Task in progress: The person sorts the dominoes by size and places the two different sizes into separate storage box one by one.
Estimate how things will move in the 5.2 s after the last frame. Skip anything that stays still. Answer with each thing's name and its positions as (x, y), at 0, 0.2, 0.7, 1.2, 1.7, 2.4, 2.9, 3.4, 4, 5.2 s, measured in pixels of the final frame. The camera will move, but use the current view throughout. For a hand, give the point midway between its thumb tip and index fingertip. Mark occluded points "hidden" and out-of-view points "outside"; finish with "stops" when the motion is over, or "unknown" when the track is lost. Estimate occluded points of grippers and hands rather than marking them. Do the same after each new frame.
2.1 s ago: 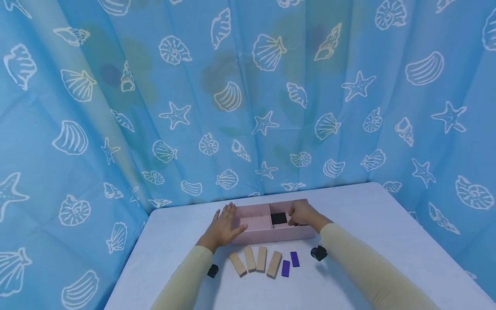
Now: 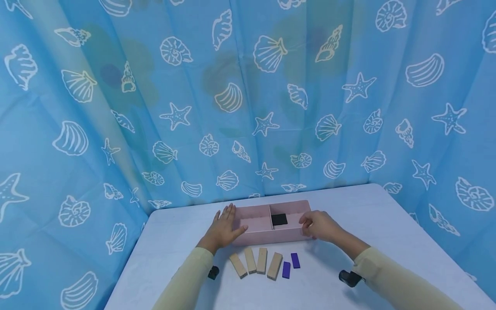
right hand: (303, 224) (303, 228) (302, 235) (301, 243) (298, 247) (295, 253) (294, 256) (294, 256) (294, 257) (292, 252)

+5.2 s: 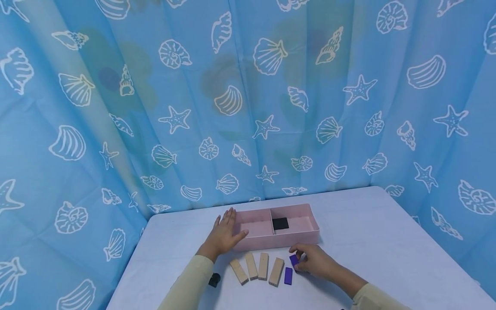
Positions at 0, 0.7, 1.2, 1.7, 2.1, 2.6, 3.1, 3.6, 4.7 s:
purple domino: (295, 261) (294, 257) (295, 252) (296, 246) (297, 239) (299, 230) (299, 222) (297, 217) (291, 219)
right hand: (293, 256) (294, 251) (295, 246) (296, 239) (298, 233) (301, 223) (301, 215) (299, 212) (293, 213)

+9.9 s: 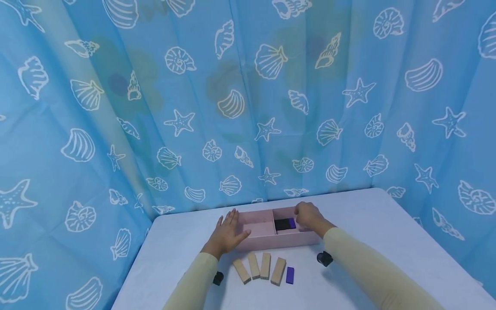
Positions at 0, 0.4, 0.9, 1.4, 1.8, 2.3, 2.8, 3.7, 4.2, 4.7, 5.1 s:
right hand: (299, 215) (298, 217) (298, 217) (301, 220) (304, 228) (304, 238) (299, 251) (292, 266) stops

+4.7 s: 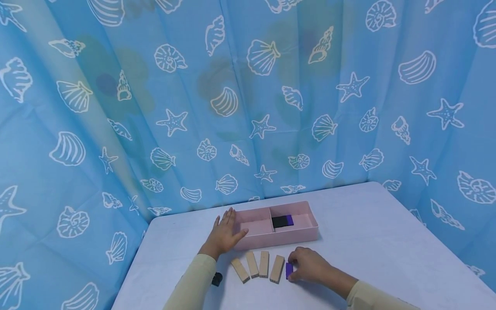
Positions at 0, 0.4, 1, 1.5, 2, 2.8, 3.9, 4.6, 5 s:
purple domino: (289, 270) (289, 269) (288, 270) (286, 270) (286, 269) (292, 252) (300, 225) (299, 218) (298, 216)
right hand: (290, 266) (289, 265) (290, 264) (289, 262) (290, 259) (294, 245) (301, 219) (301, 212) (300, 211)

